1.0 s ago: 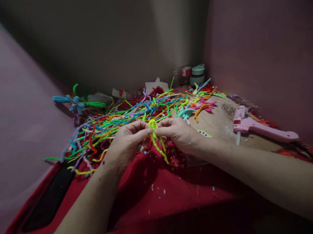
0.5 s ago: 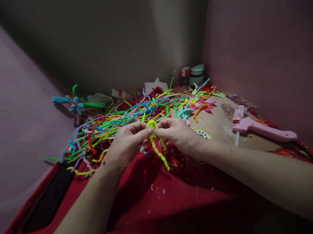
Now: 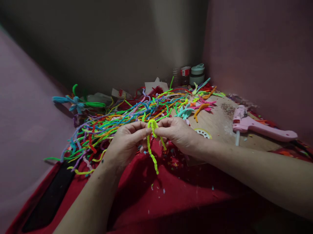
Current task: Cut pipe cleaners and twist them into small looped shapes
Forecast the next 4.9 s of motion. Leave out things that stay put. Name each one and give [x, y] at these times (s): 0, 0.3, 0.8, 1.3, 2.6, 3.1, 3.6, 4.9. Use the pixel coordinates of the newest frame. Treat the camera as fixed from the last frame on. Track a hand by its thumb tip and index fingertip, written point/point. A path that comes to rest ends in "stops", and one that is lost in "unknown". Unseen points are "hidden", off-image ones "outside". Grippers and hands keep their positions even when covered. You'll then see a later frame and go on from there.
neon yellow looped pipe cleaner: [153, 128] [152, 129] [152, 129] [154, 123] [154, 127] [156, 128] [155, 126] [159, 121]
left hand: [154, 131]/[151, 132] [154, 132]/[152, 133] [155, 133]/[152, 135] [156, 142]/[150, 146] [156, 139]/[154, 135] [155, 138]/[157, 140] [154, 131]/[152, 143] [160, 135]/[157, 132]
right hand: [156, 134]/[160, 136] [155, 135]/[160, 136] [153, 135]/[159, 137] [159, 129]/[163, 131] [156, 134]/[162, 136] [157, 135]/[163, 137] [156, 133]/[159, 135] [154, 122]/[161, 130]

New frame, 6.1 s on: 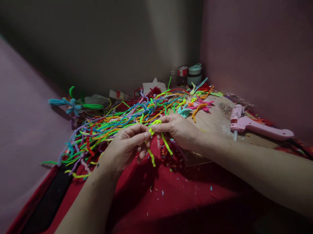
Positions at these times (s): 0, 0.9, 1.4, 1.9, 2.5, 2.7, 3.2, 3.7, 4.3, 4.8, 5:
neon yellow looped pipe cleaner: [155, 125] [148, 119] [148, 121] [148, 121] [152, 124] [154, 126] [156, 130] [153, 131] [150, 138] [150, 139] [149, 141]
left hand: [152, 133]/[150, 136] [150, 130]/[148, 134] [151, 131]/[147, 128] [151, 130]/[148, 125] [155, 133]/[153, 124] [156, 134]/[155, 128] [156, 137]/[153, 141] [147, 128]/[148, 128] [150, 134]/[150, 136] [148, 132]/[149, 135] [147, 134]/[147, 137]
right hand: [150, 128]/[156, 135] [149, 121]/[157, 122] [149, 125]/[156, 126] [150, 125]/[153, 135] [148, 123]/[155, 127] [148, 124]/[155, 129] [149, 122]/[159, 129] [147, 131]/[147, 123] [146, 139]/[158, 147] [143, 141]/[155, 146] [143, 142]/[156, 147]

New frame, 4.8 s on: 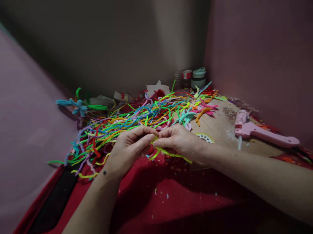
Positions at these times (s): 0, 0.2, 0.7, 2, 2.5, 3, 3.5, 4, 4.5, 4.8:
neon yellow looped pipe cleaner: [156, 143] [155, 145] [157, 141] [156, 138] [157, 136] [155, 134] [155, 134] [155, 137] [156, 135] [158, 139]
left hand: [155, 136]/[155, 138] [154, 137]/[154, 141] [155, 136]/[156, 140] [156, 134]/[155, 138] [160, 136]/[158, 141] [156, 134]/[156, 138] [160, 140]/[157, 143] [158, 143]/[157, 141] [157, 140]/[156, 141] [157, 134]/[158, 135]
right hand: [151, 144]/[161, 150] [150, 145]/[163, 151] [153, 146]/[164, 151] [158, 143]/[164, 147] [163, 143]/[165, 148] [157, 140]/[162, 145] [154, 140]/[158, 143] [159, 144]/[159, 145] [158, 143]/[161, 144] [162, 145]/[163, 147]

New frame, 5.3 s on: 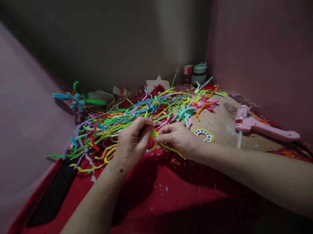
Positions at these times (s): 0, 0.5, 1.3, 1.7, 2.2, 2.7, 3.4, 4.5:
neon yellow looped pipe cleaner: [155, 136] [157, 136] [161, 121] [162, 122] [163, 120] [164, 118] [162, 117] [163, 121]
left hand: [153, 128]/[154, 128] [156, 128]/[155, 134] [156, 130]/[157, 134] [166, 131]/[164, 136] [164, 128]/[160, 124] [167, 134]/[164, 138] [163, 129]/[161, 125] [161, 129]/[163, 130]
right hand: [155, 140]/[160, 145] [156, 139]/[162, 145] [158, 127]/[164, 130] [158, 124]/[161, 125] [159, 123]/[164, 126] [160, 118]/[164, 120] [159, 122]/[166, 121] [163, 127]/[165, 128]

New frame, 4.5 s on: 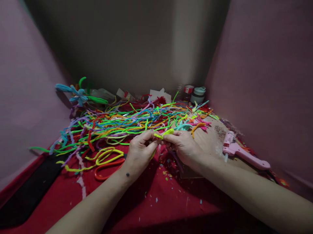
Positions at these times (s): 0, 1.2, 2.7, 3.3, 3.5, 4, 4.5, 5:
neon yellow looped pipe cleaner: [164, 134] [165, 138] [161, 123] [188, 115] [188, 117] [188, 117] [188, 117] hidden
left hand: [162, 141]/[163, 141] [162, 137]/[167, 145] [159, 134]/[157, 141] [187, 112]/[185, 117] [187, 112]/[185, 115] [149, 105]/[150, 104] [146, 128]/[149, 120] [145, 134]/[154, 129]
right hand: [164, 139]/[165, 141] [166, 139]/[167, 141] [165, 132]/[167, 143] [160, 148]/[169, 159] [158, 148]/[166, 160] [159, 156]/[173, 166] [158, 161]/[173, 168] [178, 100]/[174, 100]

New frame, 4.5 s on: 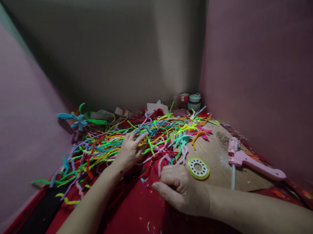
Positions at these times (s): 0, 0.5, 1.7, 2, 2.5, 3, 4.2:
long neon yellow pipe cleaner: hidden [164, 118] [171, 69] [143, 110] [132, 147] [140, 152] [175, 179]
left hand: [144, 145]/[147, 136] [145, 151]/[154, 144] [145, 151]/[152, 142] [139, 140]/[139, 131] [129, 137]/[131, 141] [128, 137]/[128, 143] [152, 153]/[148, 159]
right hand: [155, 187]/[173, 194] [170, 115]/[167, 115] [176, 74]/[175, 76] [152, 114]/[155, 118] [149, 161]/[149, 168] [159, 171]/[155, 175] [148, 163]/[152, 168]

